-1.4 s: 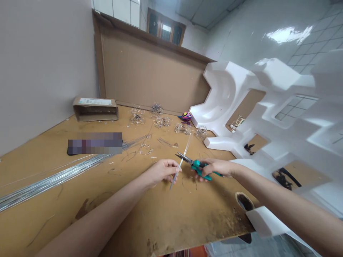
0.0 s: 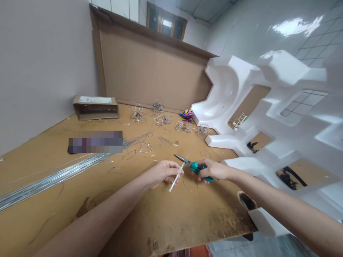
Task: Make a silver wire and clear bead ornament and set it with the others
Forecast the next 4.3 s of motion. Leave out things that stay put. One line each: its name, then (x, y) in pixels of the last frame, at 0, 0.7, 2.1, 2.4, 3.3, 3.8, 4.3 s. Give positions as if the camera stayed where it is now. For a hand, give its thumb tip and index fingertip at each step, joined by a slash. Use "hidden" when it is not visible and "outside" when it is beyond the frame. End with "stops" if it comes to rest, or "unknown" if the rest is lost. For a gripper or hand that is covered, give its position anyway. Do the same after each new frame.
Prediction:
teal-handled needle-nose pliers: (195, 167) (194, 169) (185, 181) (190, 175) (193, 160) stops
small bundle of short silver wires: (179, 173) (180, 173) (178, 168) (171, 160) (176, 161) (178, 161) (178, 165)
left hand: (185, 172)/(183, 174) (184, 174)/(181, 177) (184, 164)/(181, 167) (173, 153)/(171, 156) (180, 158)/(180, 161) (180, 163)/(180, 165) (181, 166)/(178, 170)
right hand: (199, 177)/(195, 176) (198, 177)/(199, 177) (194, 190)/(193, 188) (194, 183)/(191, 174) (177, 171)/(173, 172) (176, 170)/(176, 174) (175, 173)/(172, 177)

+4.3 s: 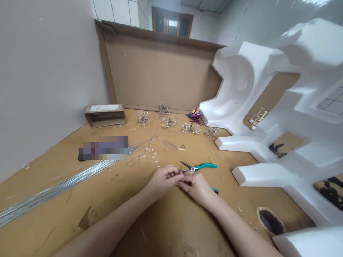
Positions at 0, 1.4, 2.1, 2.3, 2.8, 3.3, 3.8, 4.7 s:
teal-handled needle-nose pliers: (198, 168) (198, 168) (197, 172) (196, 171) (207, 162) (200, 173) (198, 176) (198, 178)
small bundle of short silver wires: (181, 173) (178, 172) (176, 172) (177, 172) (177, 173) (180, 183) (179, 185) (179, 187)
left hand: (183, 176)/(180, 181) (183, 170)/(181, 173) (181, 170)/(179, 171) (182, 171)/(180, 172) (181, 171)/(181, 173) (185, 180)/(185, 182) (185, 182)/(186, 185) (185, 184)/(186, 187)
right hand: (178, 183)/(175, 186) (178, 185)/(178, 191) (206, 185)/(198, 168) (207, 183)/(201, 167) (212, 173)/(201, 167) (209, 187)/(196, 180) (207, 190)/(196, 184) (202, 192)/(198, 187)

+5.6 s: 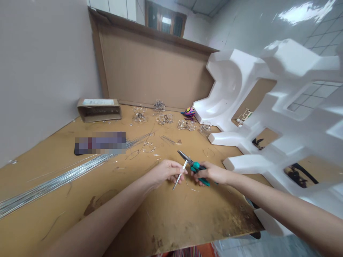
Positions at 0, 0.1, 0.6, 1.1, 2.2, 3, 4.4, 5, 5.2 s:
teal-handled needle-nose pliers: (195, 166) (195, 167) (195, 165) (194, 165) (189, 163) (190, 162) (183, 159) (189, 158) (189, 158)
small bundle of short silver wires: (180, 174) (180, 174) (180, 174) (180, 175) (179, 161) (179, 160) (175, 158) (176, 155) (176, 154)
left hand: (186, 171)/(186, 174) (186, 171)/(186, 174) (186, 171)/(185, 175) (186, 172)/(182, 179) (183, 160)/(184, 165) (182, 161)/(185, 164) (176, 158)/(179, 161) stops
right hand: (195, 177)/(193, 176) (193, 176)/(194, 176) (192, 172)/(198, 175) (195, 173)/(196, 173) (189, 173)/(187, 172) (186, 167)/(191, 171) (183, 162)/(183, 163) (188, 168)/(183, 165) (186, 166)/(183, 165)

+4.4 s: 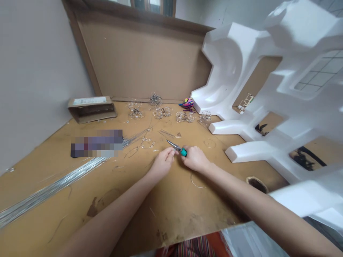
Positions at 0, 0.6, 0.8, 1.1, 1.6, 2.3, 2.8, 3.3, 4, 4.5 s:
teal-handled needle-nose pliers: (183, 152) (189, 151) (188, 151) (188, 152) (189, 151) (187, 151) (189, 152) (189, 154) stops
left hand: (176, 152)/(178, 155) (176, 150)/(179, 154) (175, 149)/(179, 154) (176, 150)/(179, 154) (178, 151)/(180, 155) (177, 150)/(180, 153) (178, 151)/(181, 154) (178, 151)/(182, 153) (181, 154)/(185, 157) (181, 155)/(185, 159)
right hand: (183, 155)/(183, 156) (188, 161)/(183, 159) (186, 159)/(183, 158) (189, 159)/(187, 159) (189, 157)/(188, 157) (187, 156)/(185, 156) (189, 157)/(188, 159) (190, 160)/(188, 160) (188, 162)/(186, 163) (189, 164)/(186, 166)

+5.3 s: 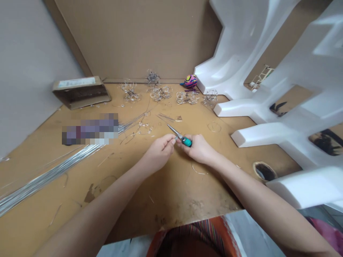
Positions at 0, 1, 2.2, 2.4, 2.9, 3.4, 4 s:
left hand: (177, 141)/(180, 147) (179, 142)/(179, 148) (177, 138)/(178, 143) (175, 137)/(174, 141) (176, 138)/(177, 143) (177, 138)/(181, 144) (177, 138)/(181, 145)
right hand: (179, 145)/(185, 149) (181, 144)/(186, 148) (181, 145)/(179, 140) (183, 147)/(180, 135) (191, 145)/(184, 142) (192, 148)/(187, 148) (194, 152)/(184, 155)

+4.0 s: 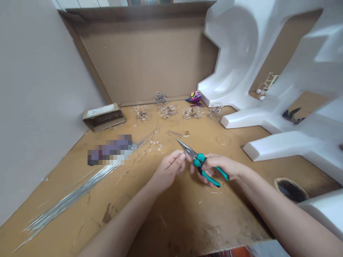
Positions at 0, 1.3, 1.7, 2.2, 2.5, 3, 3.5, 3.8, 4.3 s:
teal-handled needle-nose pliers: (198, 160) (208, 143) (208, 143) (206, 145) (201, 155) (202, 155) (202, 156) (203, 158) (200, 157)
small bundle of short silver wires: (184, 153) (182, 158) (181, 157) (178, 155) (172, 154) (177, 149) (183, 152) stops
left hand: (186, 155)/(190, 162) (182, 152)/(188, 151) (182, 153)/(187, 152) (179, 151)/(184, 152) (176, 148)/(179, 150) (180, 151)/(183, 154) (184, 156)/(187, 160) (186, 159)/(189, 163) (184, 156)/(188, 160)
right hand: (204, 169)/(193, 172) (207, 150)/(200, 144) (207, 150)/(200, 145) (205, 153)/(200, 149) (205, 163)/(202, 163) (205, 163)/(204, 164) (206, 165)/(202, 167) (206, 166)/(198, 169) (202, 166)/(197, 168)

